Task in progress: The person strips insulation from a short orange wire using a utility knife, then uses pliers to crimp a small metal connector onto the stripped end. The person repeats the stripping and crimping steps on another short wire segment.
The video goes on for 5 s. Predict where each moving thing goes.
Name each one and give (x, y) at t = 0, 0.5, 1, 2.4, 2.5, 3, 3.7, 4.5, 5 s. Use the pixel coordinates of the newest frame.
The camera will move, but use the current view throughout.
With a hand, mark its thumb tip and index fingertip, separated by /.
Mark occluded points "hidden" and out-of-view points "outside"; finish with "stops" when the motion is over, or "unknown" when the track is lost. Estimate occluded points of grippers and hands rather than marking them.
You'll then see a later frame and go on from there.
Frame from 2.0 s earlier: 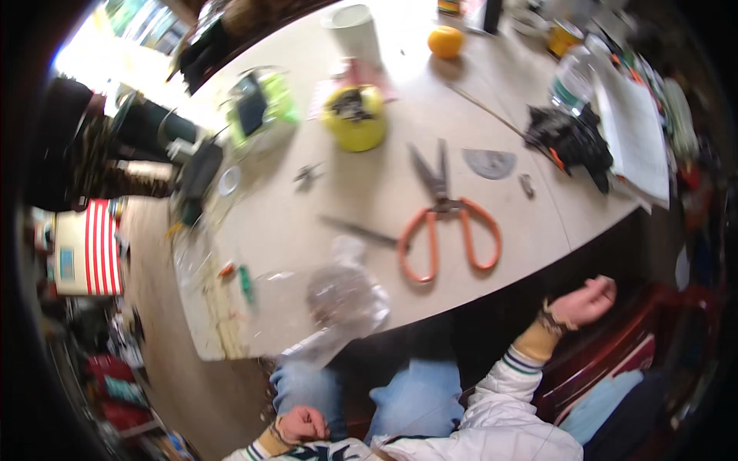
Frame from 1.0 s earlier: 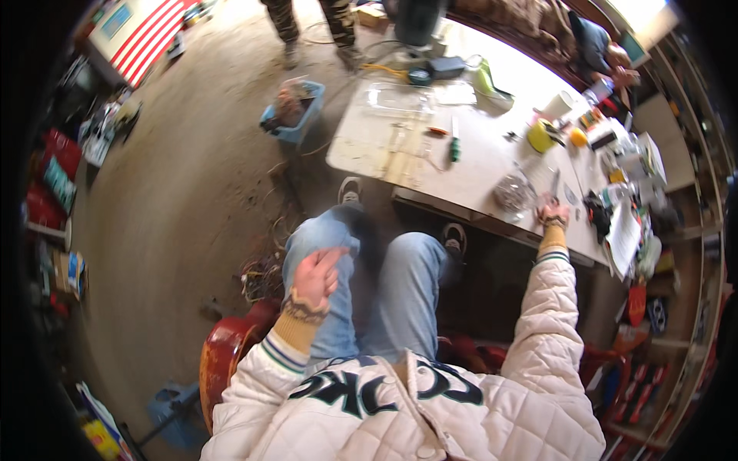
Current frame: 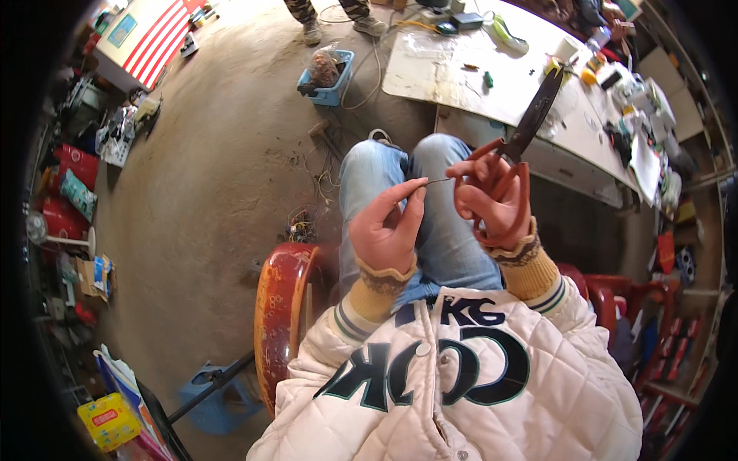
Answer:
orange-handled scissors: (511, 152) (529, 180) (516, 147) (509, 92) (512, 91) (560, 113) (570, 123) (564, 118) (582, 121)
short orange wire with metal connector: (436, 181) (462, 204) (477, 179) (486, 101) (491, 107) (520, 120) (537, 99) (545, 127) (542, 124)
left hand: (419, 195)/(417, 179) (451, 212)/(450, 203) (471, 185)/(470, 182) (481, 101)/(477, 102) (489, 109)/(485, 109) (515, 117)/(513, 119) (536, 101)/(533, 104) (542, 128)/(543, 123) (534, 126)/(536, 121)
right hand: (463, 190)/(477, 185) (473, 201)/(493, 200) (480, 164)/(494, 164) (495, 100)/(502, 104) (495, 101)/(502, 105) (526, 114)/(535, 119) (551, 122)/(549, 127) (547, 118)/(547, 121) (563, 123)/(561, 121)

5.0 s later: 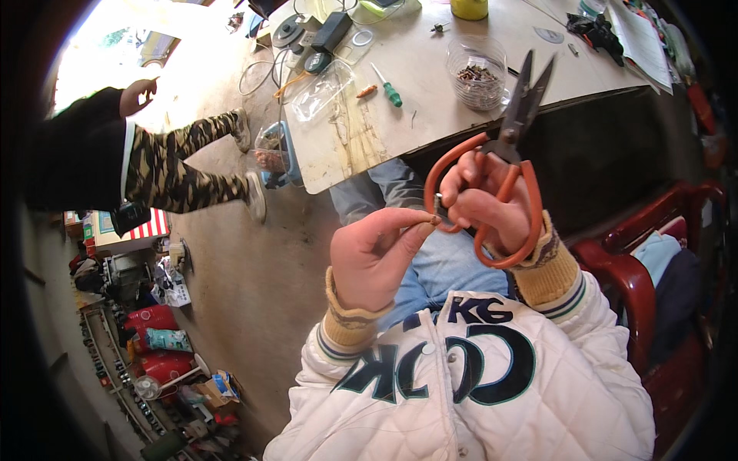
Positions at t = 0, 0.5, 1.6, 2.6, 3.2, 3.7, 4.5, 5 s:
orange-handled scissors: (503, 150) (483, 170) (373, 264) (353, 281) (350, 281) (353, 281) (350, 281) (345, 291)
short orange wire with metal connector: (436, 214) (413, 212) (334, 261) (319, 277) (318, 274) (319, 277) (315, 281) (311, 293)
left hand: (422, 233)/(425, 218) (404, 225)/(407, 216) (337, 274)/(324, 262) (326, 285)/(316, 276) (326, 284)/(314, 274) (330, 288)/(321, 279) (326, 289)/(318, 283) (321, 300)/(314, 295)
right hand: (461, 202)/(467, 178) (439, 213)/(452, 182) (374, 279)/(382, 240) (356, 301)/(356, 262) (356, 297)/(359, 259) (359, 294)/(358, 261) (366, 298)/(358, 267) (357, 298)/(352, 269)

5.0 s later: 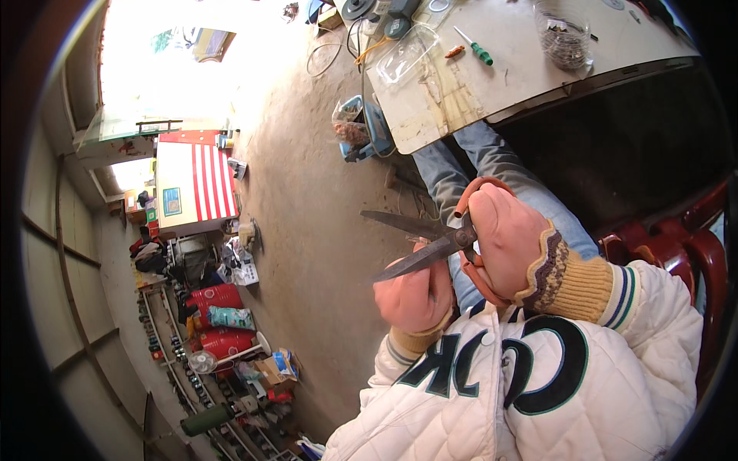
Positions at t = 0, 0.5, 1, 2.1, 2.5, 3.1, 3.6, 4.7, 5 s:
orange-handled scissors: (459, 237) (457, 215) (459, 238) (451, 236) (449, 237) (479, 200) (527, 169) (627, 331) (638, 338)
short orange wire with metal connector: (420, 240) (444, 257) (411, 235) (409, 233) (405, 230) (433, 229) (465, 247) (534, 363) (544, 382)
left hand: (429, 250)/(425, 240) (453, 264)/(455, 253) (420, 244)/(410, 234) (415, 247)/(406, 229) (416, 246)/(404, 232) (427, 244)/(428, 231) (456, 258)/(457, 250) (522, 373)/(523, 366) (534, 403)/(535, 387)
right hand: (471, 248)/(471, 210) (464, 233)/(465, 192) (459, 256)/(471, 212) (445, 253)/(464, 210) (440, 253)/(461, 216) (464, 240)/(476, 248) (471, 239)/(469, 205) (560, 365)/(545, 359) (562, 370)/(554, 377)

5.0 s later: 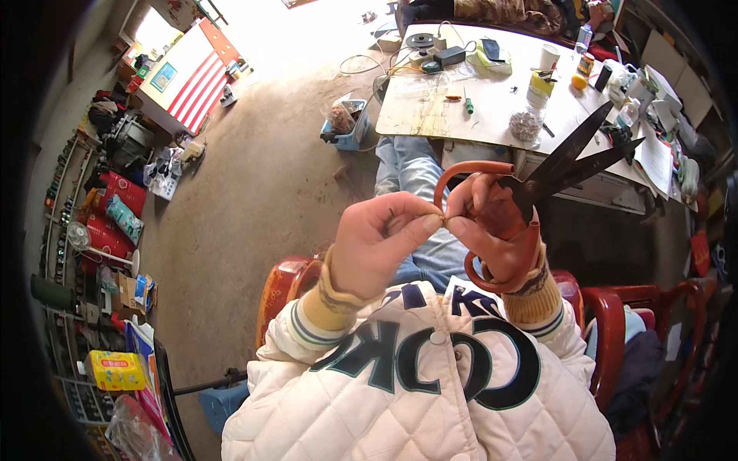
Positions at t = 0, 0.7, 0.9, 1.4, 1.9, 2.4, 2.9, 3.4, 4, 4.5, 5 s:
orange-handled scissors: (525, 192) (526, 178) (516, 163) (487, 150) (470, 145) (472, 136) (472, 137) (480, 146) (476, 142) (479, 138) (465, 141)
short orange wire with metal connector: (444, 219) (453, 172) (453, 157) (441, 151) (427, 150) (427, 144) (429, 151) (435, 153) (427, 164) (433, 156) (436, 155)
left hand: (435, 225)/(437, 209) (439, 179)/(438, 163) (441, 164)/(439, 155) (433, 153)/(434, 154) (421, 153)/(418, 151) (417, 148)/(418, 138) (420, 154)/(421, 145) (428, 157)/(426, 146) (416, 149)/(420, 145) (427, 159)/(428, 155) (425, 155)/(428, 150)
right hand: (456, 241)/(453, 219) (459, 199)/(472, 175) (456, 180)/(476, 158) (443, 161)/(458, 147) (429, 161)/(443, 144) (428, 162)/(440, 144) (433, 160)/(443, 146) (440, 162)/(449, 142) (436, 167)/(447, 159) (441, 156)/(453, 154) (444, 153)/(449, 157)

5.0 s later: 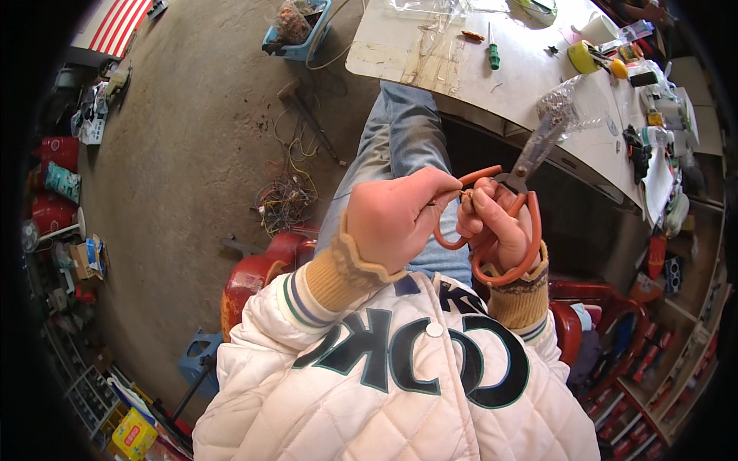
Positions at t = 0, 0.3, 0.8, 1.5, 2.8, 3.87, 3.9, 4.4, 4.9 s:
orange-handled scissors: (513, 183) (493, 187) (537, 184) (544, 185) (533, 211) (587, 191) (590, 192) (583, 177) (593, 170)
short orange wire with metal connector: (464, 194) (464, 197) (467, 199) (464, 185) (460, 188) (511, 197) (512, 195) (522, 179) (529, 151)
left hand: (447, 194)/(453, 184) (453, 197)/(463, 188) (446, 201)/(458, 183) (445, 192)/(461, 175) (448, 204)/(448, 195) (505, 193)/(503, 181) (509, 192)/(507, 180) (507, 184)/(514, 172) (507, 157)/(520, 145)
right hand: (477, 194)/(479, 194) (472, 200)/(458, 205) (479, 198)/(494, 190) (479, 189)/(499, 184) (464, 204)/(491, 171) (529, 177)/(544, 180) (531, 175)/(547, 179) (531, 173)/(543, 176) (560, 185)/(563, 162)

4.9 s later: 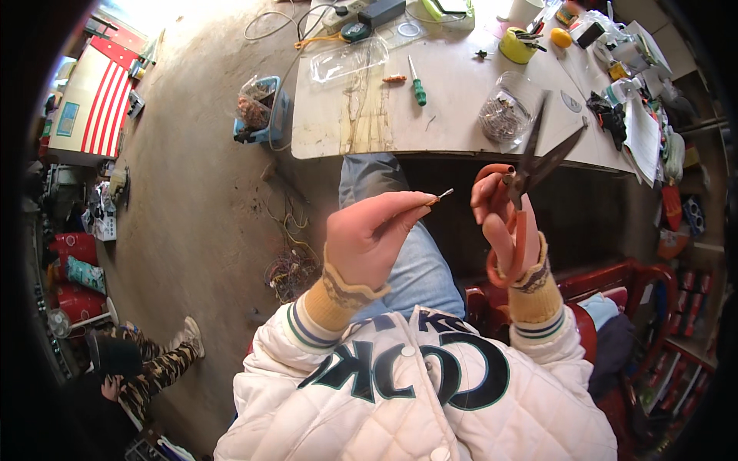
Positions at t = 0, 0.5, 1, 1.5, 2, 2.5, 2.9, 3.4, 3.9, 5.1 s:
orange-handled scissors: (518, 187) (482, 215) (479, 220) (481, 212) (505, 114) (509, 114) (511, 115) (506, 113) (510, 116) (473, 114)
short orange wire with metal connector: (436, 198) (455, 203) (449, 203) (467, 198) (501, 96) (498, 100) (500, 99) (500, 99) (504, 100) (347, 177)
left hand: (415, 213)/(423, 198) (422, 221)/(454, 196) (425, 228)/(453, 200) (442, 205)/(455, 190) (502, 90)/(494, 92) (499, 95)/(491, 95) (500, 95)/(492, 95) (498, 93)/(494, 95) (504, 96)/(498, 97) (342, 179)/(345, 177)
right hand: (475, 221)/(486, 188) (461, 269)/(481, 199) (461, 265)/(475, 206) (457, 244)/(485, 198) (500, 106)/(493, 144) (504, 104)/(498, 144) (503, 104)/(497, 142) (501, 109)/(493, 146) (505, 110)/(493, 145) (456, 125)/(472, 125)

